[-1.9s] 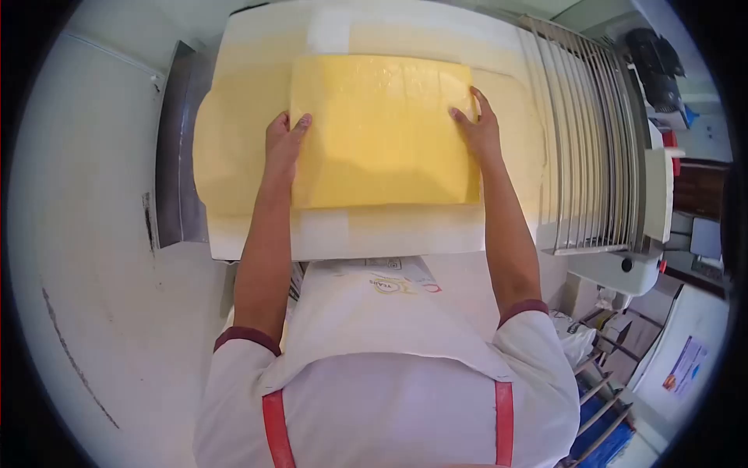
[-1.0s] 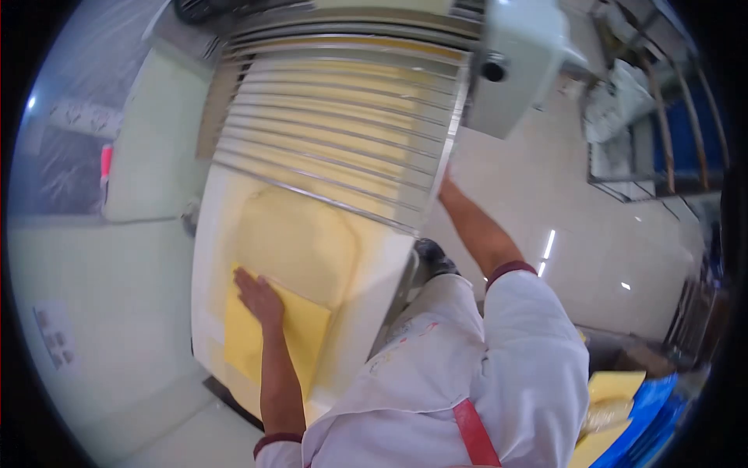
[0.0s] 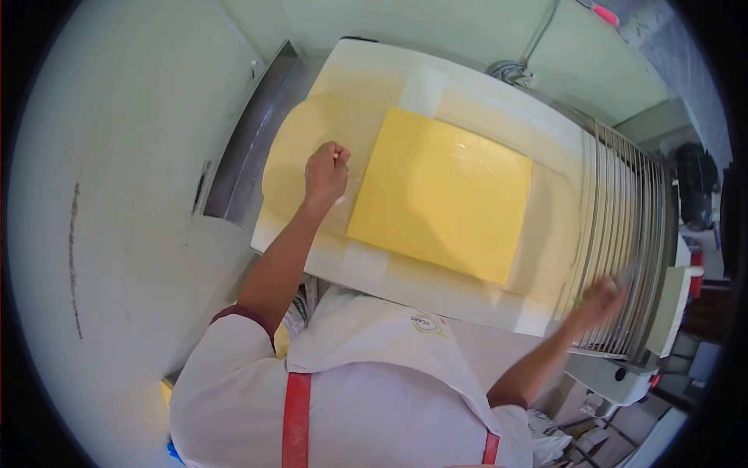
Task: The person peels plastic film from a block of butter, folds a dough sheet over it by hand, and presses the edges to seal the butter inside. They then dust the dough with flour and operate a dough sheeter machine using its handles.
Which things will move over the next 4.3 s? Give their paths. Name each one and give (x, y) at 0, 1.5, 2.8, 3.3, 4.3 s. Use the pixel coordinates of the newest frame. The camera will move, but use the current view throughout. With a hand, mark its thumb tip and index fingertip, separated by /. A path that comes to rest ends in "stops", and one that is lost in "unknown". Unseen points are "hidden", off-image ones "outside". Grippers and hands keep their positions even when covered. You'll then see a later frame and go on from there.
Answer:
green-handled knife: (625, 276) (587, 239) (510, 322) (531, 133) (530, 135)
clear plastic film: (442, 194) (442, 194) (442, 194) (442, 194) (412, 258)
left hand: (346, 156)/(343, 157) (337, 125)/(332, 114) (443, 157)/(432, 127) (336, 175)/(316, 154) (324, 287)/(321, 266)
right hand: (606, 280)/(612, 276) (596, 253)/(591, 237) (522, 334)/(521, 313) (540, 146)/(537, 132) (478, 297)/(475, 295)

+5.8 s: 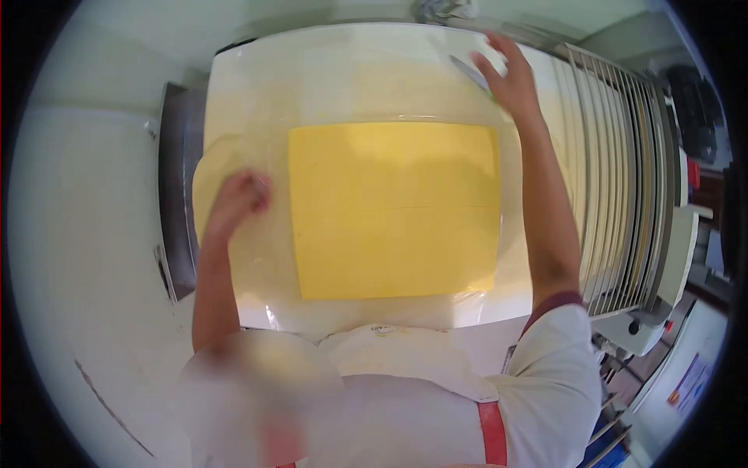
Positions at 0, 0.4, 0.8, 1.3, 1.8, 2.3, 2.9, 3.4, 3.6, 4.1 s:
yellow butter block: (395, 208) (389, 217) (426, 193) (390, 203) (388, 221) (400, 206) (389, 206) (398, 187) (399, 208) (399, 208)
clear plastic film: (386, 216) (380, 196) (455, 196) (424, 191) (412, 223) (414, 226) (411, 225) (414, 210) (419, 225) (388, 197)
left hand: (260, 174)/(265, 187) (269, 248)/(276, 277) (662, 320)/(608, 316) (559, 211)/(539, 234) (338, 179)/(322, 137) (337, 159)/(330, 123) (343, 160)/(337, 123) (485, 274)/(509, 258) (507, 148)/(515, 116) (403, 106)/(396, 122)
right hand: (473, 58)/(486, 37) (377, 229)/(398, 181) (455, 271)/(464, 234) (484, 291)/(481, 270) (474, 297)/(465, 279) (425, 240)/(406, 228) (473, 216)/(444, 197) (517, 259)/(533, 247) (506, 286)/(513, 283) (410, 315)/(416, 313)

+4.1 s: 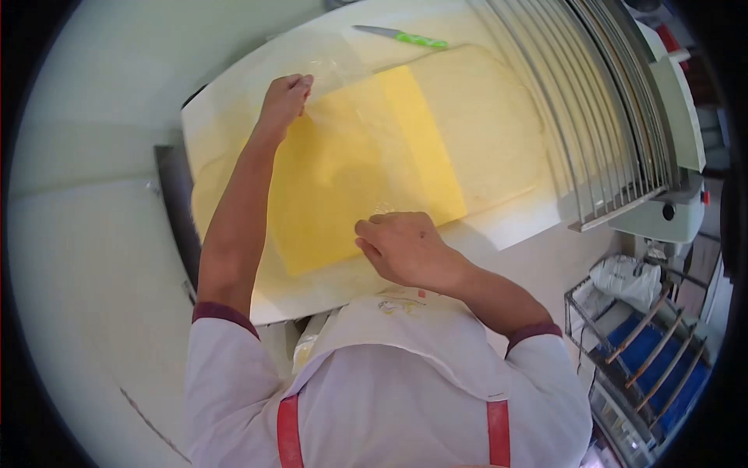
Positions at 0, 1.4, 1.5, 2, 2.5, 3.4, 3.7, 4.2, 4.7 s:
pale dough sheet: (485, 129) (485, 129) (485, 129) (485, 129) (485, 129) (476, 129) (380, 141) (371, 156) (367, 149)
clear plastic film: (339, 158) (321, 365) (321, 358) (338, 358) hidden hidden hidden hidden hidden
left hand: (311, 78)/(313, 93) (344, 385)/(330, 383) (328, 364)/(314, 361) (321, 355)/(318, 349) (206, 218)/(199, 201) (496, 14)/(484, 25) (306, 35)/(320, 63) (320, 135)/(305, 118) (297, 93)/(294, 91)
right hand: (364, 242)/(373, 240) (272, 356)/(272, 350) (283, 357)/(283, 351) (308, 341)/(304, 332) (530, 189)/(553, 177) (537, 161)/(548, 142) (398, 217)/(376, 193) (324, 83)/(321, 78) (309, 74)/(311, 75)

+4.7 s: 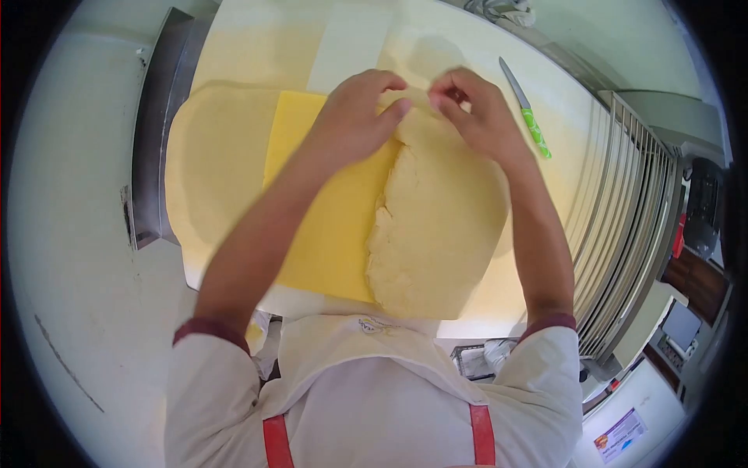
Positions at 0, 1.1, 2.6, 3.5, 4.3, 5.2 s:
pale dough sheet: (421, 211) (410, 218) (400, 219) (406, 182) (406, 192) (403, 197)
left hand: (403, 101)/(396, 87) (461, 120)/(450, 123) (508, 182)/(530, 172) (351, 313)/(343, 309) (342, 315)/(348, 311) (379, 319)/(381, 310)
right hand: (437, 94)/(434, 92) (473, 125)/(473, 129) (412, 324)/(421, 308) (361, 304)/(363, 277) (369, 313)/(363, 307) (402, 312)/(398, 306)

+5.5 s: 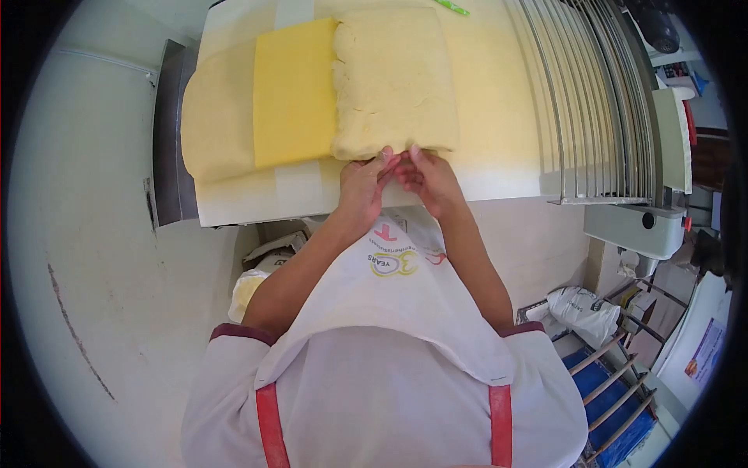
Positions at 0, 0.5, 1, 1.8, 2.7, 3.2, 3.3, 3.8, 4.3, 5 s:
pale dough sheet: (374, 88) (374, 88) (374, 88) (370, 87) (232, 127) (209, 107) (194, 92) (325, 47) (322, 40) (325, 66)
left hand: (387, 148)/(388, 145) (403, 147)/(404, 146) (417, 149)/(419, 151) (429, 151)/(428, 151) (186, 155)/(185, 163) (180, 149)/(175, 144) (173, 137)/(165, 133) (305, 82)/(304, 67) (294, 13)/(299, 10) (319, 15)/(319, 22)
right hand: (407, 147)/(403, 155) (422, 145)/(420, 155) (434, 145)/(431, 155) (450, 146)/(444, 160) (203, 73)/(204, 64) (189, 71)/(189, 66) (190, 50)/(186, 45) outside (307, 6)/(316, 1) (328, 13)/(337, 17)

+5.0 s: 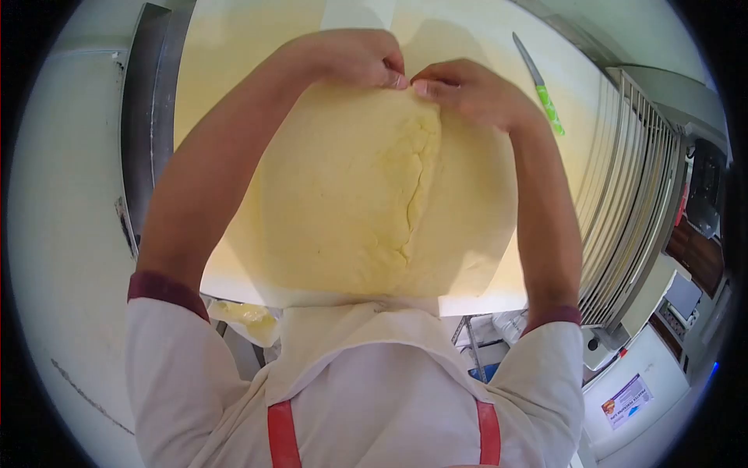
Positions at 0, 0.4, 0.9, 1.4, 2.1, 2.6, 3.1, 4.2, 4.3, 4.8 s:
pale dough sheet: (388, 193) (384, 194) (378, 187) (395, 188) (393, 189) (417, 199) (411, 203) (424, 230) (427, 234) (422, 236)
left hand: (402, 86)/(392, 82) (384, 81)/(369, 78) (354, 75)/(343, 76) (325, 71)/(315, 78) (285, 73)/(277, 77) (439, 96)/(428, 91) (446, 106)/(432, 86) (471, 154)/(492, 111) (454, 162)/(483, 128) (425, 202)/(429, 199)
right hand: (420, 95)/(426, 96) (407, 87)/(416, 91) (466, 78)/(465, 62) (456, 222)/(456, 207) (445, 218)/(450, 203) (368, 203)/(413, 142) (399, 224)/(432, 172) (378, 278)/(411, 240) (380, 281)/(418, 246) (376, 279)/(409, 241)

